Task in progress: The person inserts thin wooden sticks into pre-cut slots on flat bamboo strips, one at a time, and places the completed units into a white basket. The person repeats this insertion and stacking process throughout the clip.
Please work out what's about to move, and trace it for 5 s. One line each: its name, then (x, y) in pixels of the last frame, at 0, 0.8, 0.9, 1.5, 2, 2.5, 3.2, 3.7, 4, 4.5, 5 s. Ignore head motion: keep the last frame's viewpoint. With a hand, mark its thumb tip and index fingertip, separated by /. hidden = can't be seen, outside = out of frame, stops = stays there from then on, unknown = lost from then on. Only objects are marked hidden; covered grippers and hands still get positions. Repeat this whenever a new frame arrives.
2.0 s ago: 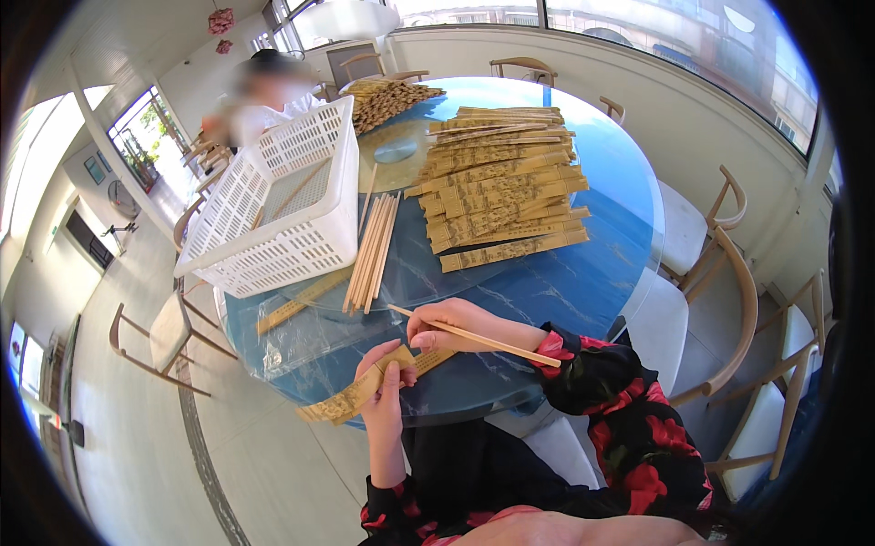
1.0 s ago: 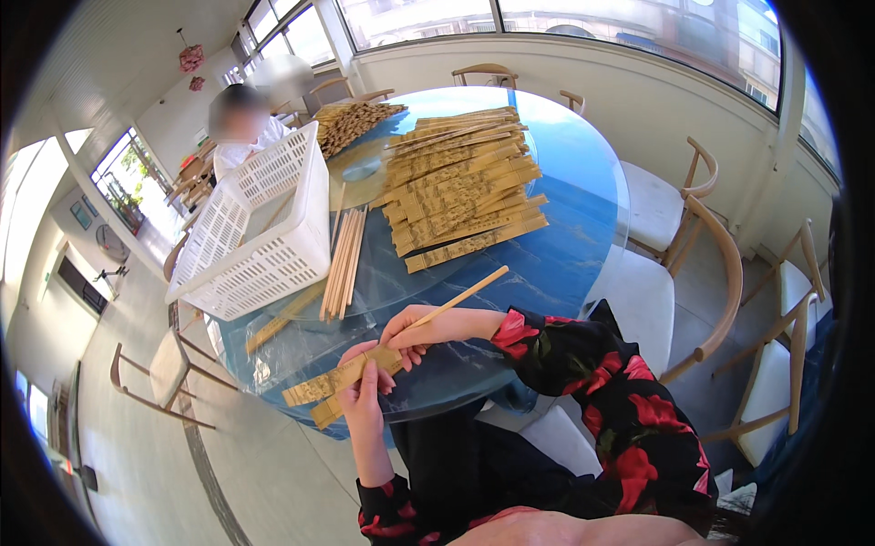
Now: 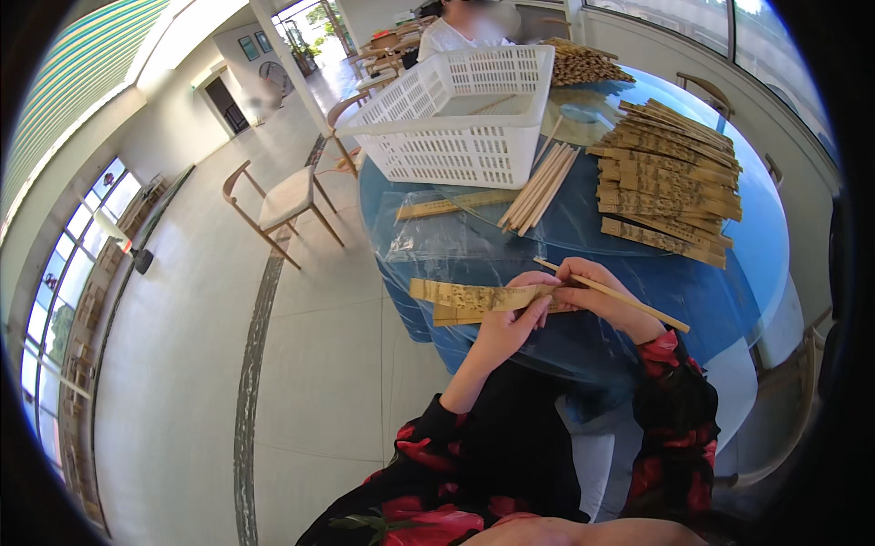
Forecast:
printed tan paper sleeve: (481, 296) (483, 302) (484, 304) (479, 307) (480, 304) (478, 299) (479, 302) (479, 304) (493, 312) (493, 292) (434, 282)
wooden chopstick: (611, 292) (610, 300) (609, 302) (601, 322) (616, 304) (635, 269) (627, 278) (623, 299) (622, 341) (594, 371) (512, 315)
left hand: (546, 298)/(555, 284) (540, 306)/(538, 287) (539, 308)/(538, 290) (535, 304)/(535, 290) (532, 304)/(530, 287) (519, 296)/(517, 281) (517, 294)/(511, 271) (526, 298)/(524, 273) (528, 319)/(535, 299) (517, 315)/(529, 312) (450, 290)/(454, 283)
right hand: (556, 291)/(558, 289) (546, 293)/(548, 296) (547, 294)/(546, 297) (545, 298)/(545, 301) (564, 274)/(552, 281) (601, 248)/(593, 276) (582, 269)/(572, 276) (575, 273)/(553, 276) (582, 299)/(549, 280) (560, 315)/(545, 304) (600, 355)/(580, 350)

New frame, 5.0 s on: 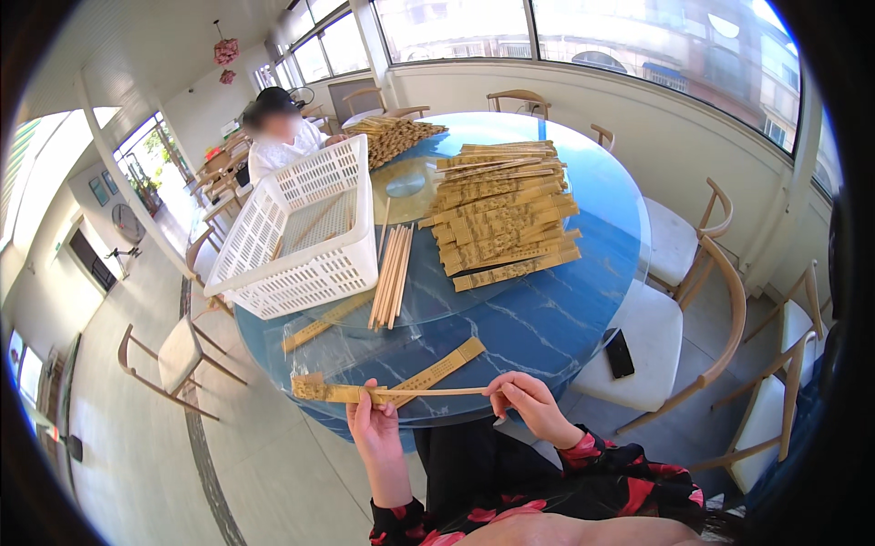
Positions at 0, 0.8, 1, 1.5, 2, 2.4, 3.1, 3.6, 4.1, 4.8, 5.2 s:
printed tan paper sleeve: (342, 393) (398, 386) (394, 428) (343, 375) (344, 382) (344, 383) (345, 385) (348, 385) (356, 374) (375, 362) (373, 374)
wooden chopstick: hidden hidden hidden (402, 277) (402, 275) (462, 293) (476, 353) (473, 355) (446, 369) (456, 384) (443, 391)
left hand: (358, 394)/(359, 387) (444, 407)/(457, 395) (456, 411)/(464, 403) (388, 367)/(395, 356) (395, 374)/(398, 363) (395, 370)/(400, 362) (388, 374)/(393, 362) (392, 376)/(401, 364) (405, 375)/(414, 365) (408, 371)/(419, 363) (356, 366)/(366, 360)
right hand: (505, 385)/(486, 390) (473, 405)/(469, 390) (474, 395)/(479, 386) (414, 322)/(398, 312) (410, 329)/(394, 319) (517, 284)/(509, 278) (560, 318)/(552, 319) (549, 320)/(536, 327) (494, 355)/(486, 370) (453, 392)/(456, 388) (456, 394)/(442, 396)

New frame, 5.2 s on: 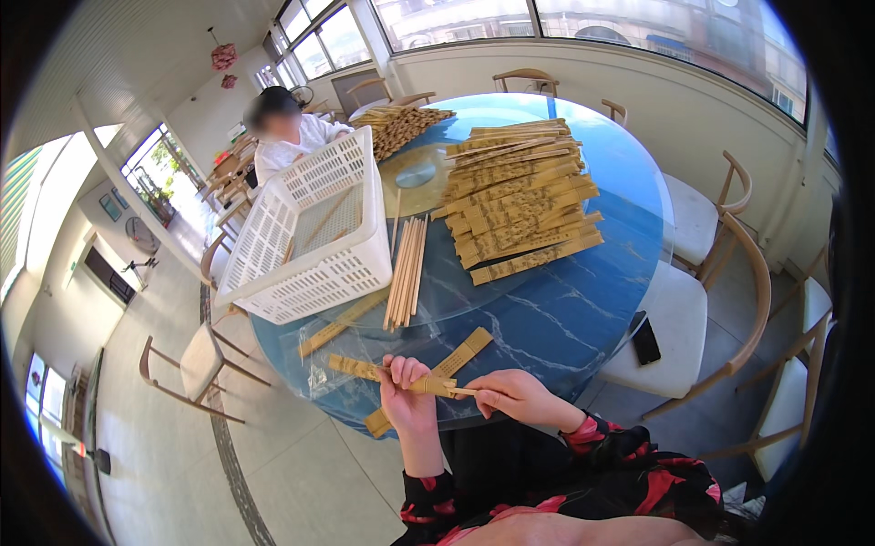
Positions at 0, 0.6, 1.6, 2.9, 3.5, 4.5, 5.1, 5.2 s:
left hand: (373, 369)/(383, 362) (371, 370)/(383, 373) (386, 374)/(403, 377) (426, 367)/(433, 356) (458, 376)/(447, 360) (453, 370)/(443, 361) (444, 363)/(441, 358) (443, 363)/(440, 358)
right hand: (477, 394)/(462, 396) (472, 408)/(469, 397) (466, 400)/(467, 393) (481, 253)/(474, 244) (489, 350)/(476, 337) (480, 331)/(474, 330) stops

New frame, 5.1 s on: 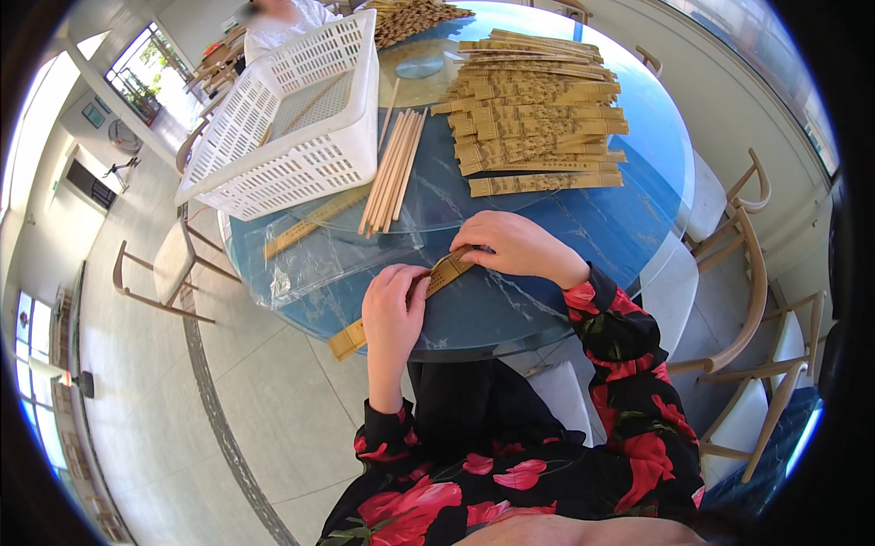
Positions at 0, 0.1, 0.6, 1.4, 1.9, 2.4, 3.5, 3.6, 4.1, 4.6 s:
tan paper sleeve with text: (412, 299) (411, 299) (411, 298) (410, 295) (408, 298) (409, 299) (385, 319) (371, 316) (363, 258) (355, 283)
left hand: (423, 280)/(420, 274) (422, 279)/(420, 273) (429, 287)/(422, 275) (430, 291)/(421, 275) (437, 295)/(424, 272) (443, 298)/(422, 273) (407, 283)/(402, 278) (380, 285)/(374, 280) (321, 276)/(311, 268) (398, 273)/(387, 253)
right hand: (467, 257)/(459, 247) (466, 257)/(458, 246) (463, 247)/(453, 239) (460, 262)/(440, 240) (454, 266)/(433, 250) (449, 283)/(428, 274) (453, 258)/(434, 248) (455, 250)/(439, 237) (454, 239)/(430, 248) (451, 251)/(436, 252)

